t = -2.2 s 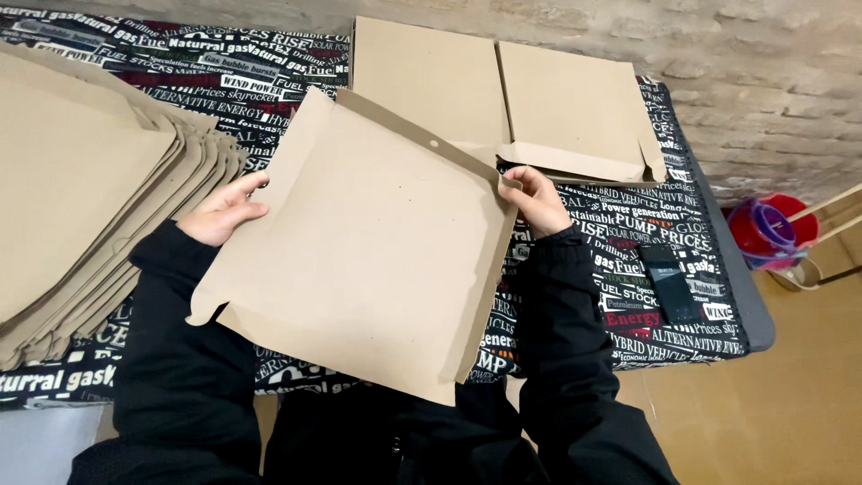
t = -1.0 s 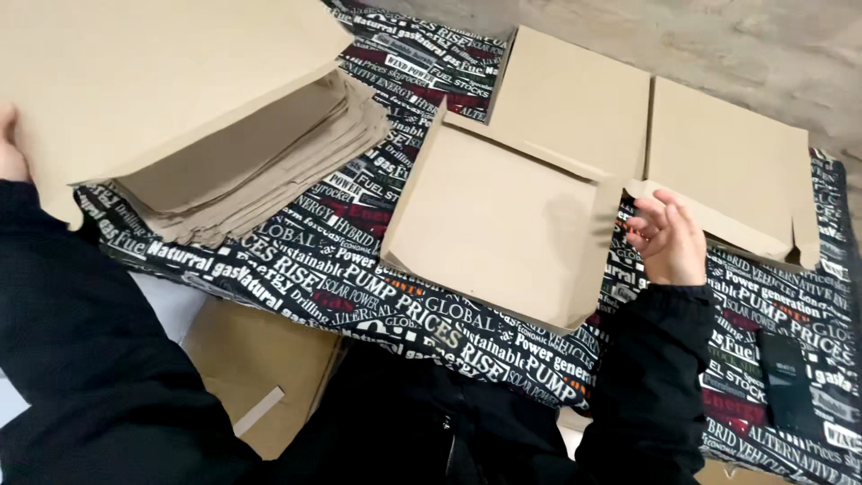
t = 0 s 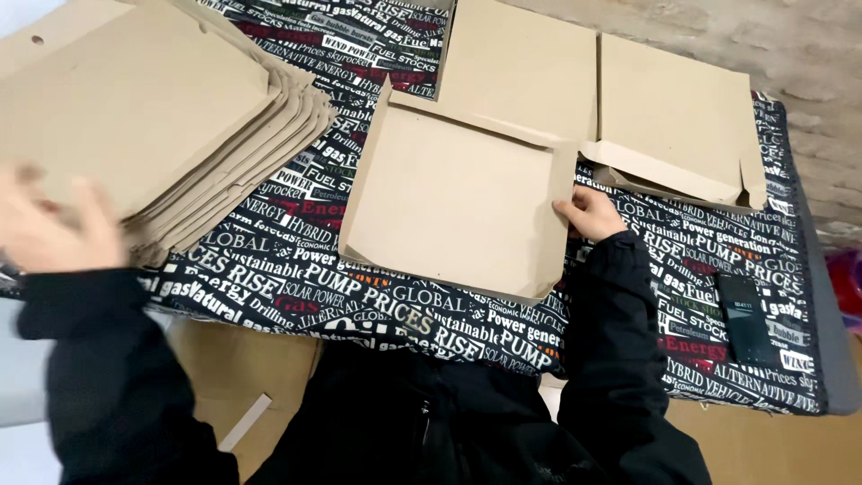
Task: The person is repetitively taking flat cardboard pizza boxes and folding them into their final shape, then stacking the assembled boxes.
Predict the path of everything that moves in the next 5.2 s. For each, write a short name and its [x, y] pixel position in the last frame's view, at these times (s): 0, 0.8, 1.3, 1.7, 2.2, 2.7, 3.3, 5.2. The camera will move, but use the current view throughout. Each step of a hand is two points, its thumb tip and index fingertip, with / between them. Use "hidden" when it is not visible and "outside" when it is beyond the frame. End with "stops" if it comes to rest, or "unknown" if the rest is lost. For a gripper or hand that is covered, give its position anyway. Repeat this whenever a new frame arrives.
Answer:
cardboard pizza box half with folded flaps: [458, 195] [458, 180] [455, 211] [447, 200] [443, 218] [446, 230] [296, 127] [225, 97]
cardboard pizza box lid with torn flap: [676, 119] [676, 119] [676, 119] [676, 119] [676, 119] [676, 119] [676, 119] [707, 95]
left hand: [91, 165]/[71, 151] [346, 271]/[355, 218] [363, 158]/[351, 146] [353, 160]/[351, 140] [350, 162]/[348, 147] [363, 235]/[360, 208] [176, 167]/[129, 129] [222, 201]/[192, 158]
right hand: [555, 201]/[560, 202] [555, 195]/[560, 170] [560, 204]/[556, 183] [573, 251]/[566, 250] [554, 303]/[546, 262] [570, 307]/[574, 258] [565, 301]/[592, 248] [652, 181]/[659, 163]

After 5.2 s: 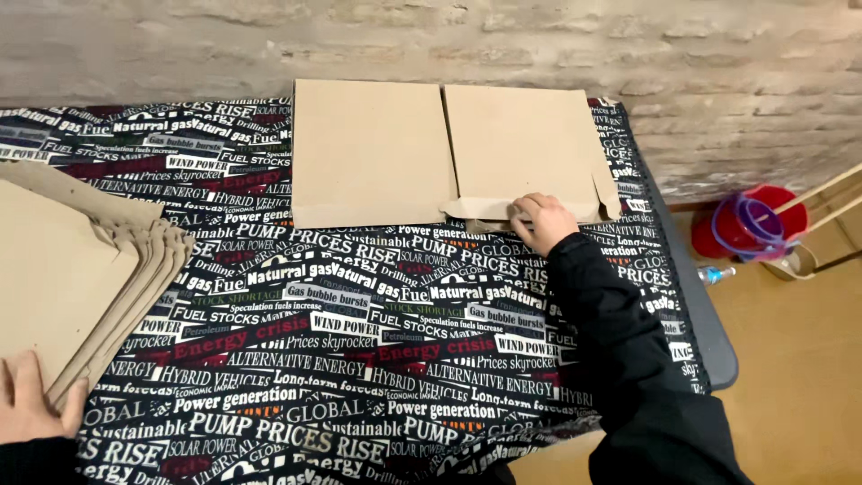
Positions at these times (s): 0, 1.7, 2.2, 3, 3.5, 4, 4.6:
cardboard pizza box half with folded flaps: [47, 276] [62, 299] [38, 277] outside stops
cardboard pizza box lid with torn flap: [525, 151] [532, 163] [526, 149] [406, 310] [377, 344] [190, 247] [356, 284]
cardboard pizza box tray: hidden hidden hidden hidden [463, 278] [386, 333] [393, 477]
left hand: [78, 379]/[26, 349] [77, 384]/[23, 369] [57, 381]/[7, 375] [295, 402]/[266, 348] [301, 435]/[307, 404] [172, 399]/[152, 405] [219, 370]/[252, 348]
right hand: [513, 224]/[515, 206] [545, 222]/[547, 234] [566, 191]/[552, 188] [514, 312]/[521, 301] [486, 299]/[476, 298] [480, 311]/[490, 307] [477, 348]/[475, 320]

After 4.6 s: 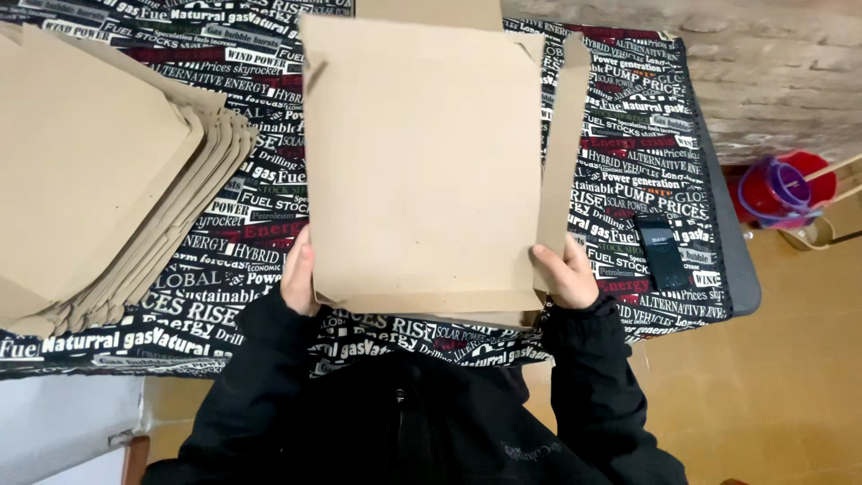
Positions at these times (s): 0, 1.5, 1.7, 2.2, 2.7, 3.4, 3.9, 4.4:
cardboard pizza box lid with torn flap: [431, 168] [463, 165] [460, 162] [85, 111] outside [65, 170] stops
cardboard pizza box tray: [465, 319] [465, 319] [465, 319] [465, 319] [465, 319] [440, 242] [452, 225] [444, 232]
left hand: [305, 234]/[330, 221] [307, 277]/[310, 224] [305, 252]/[305, 234] outside outside [22, 264]/outside [358, 303]/[347, 267] [331, 308]/[334, 260]
right hand: [535, 242]/[533, 218] [557, 246]/[566, 220] [556, 246]/[562, 217] [558, 227]/[550, 198] [602, 235]/[590, 223] [558, 281]/[563, 264] [546, 321]/[546, 299] [542, 337]/[549, 287]

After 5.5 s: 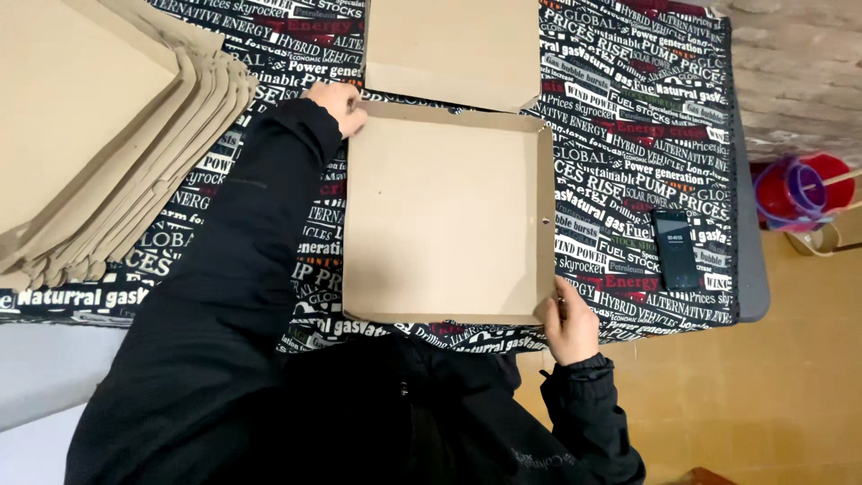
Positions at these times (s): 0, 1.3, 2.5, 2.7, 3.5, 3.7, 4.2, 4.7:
cardboard pizza box tray: [448, 216] outside [49, 92] stops
closed cardboard pizza box: [451, 47] [451, 47] [451, 47] [451, 47] [457, 85] [458, 111] [458, 137] [447, 132]
left hand: [358, 112]/[358, 106] outside [142, 117]/[141, 104] [307, 54]/[299, 34] [378, 102]/[368, 89] [384, 121]/[365, 99] [381, 216]/[399, 161] [338, 163]/[357, 120]
right hand: [554, 300]/[558, 276] [537, 247]/[536, 230] [544, 154]/[545, 136] [546, 99]/[555, 86] [539, 136]/[545, 136] [539, 158]/[549, 156] [534, 189]/[548, 171] [531, 199]/[537, 182]

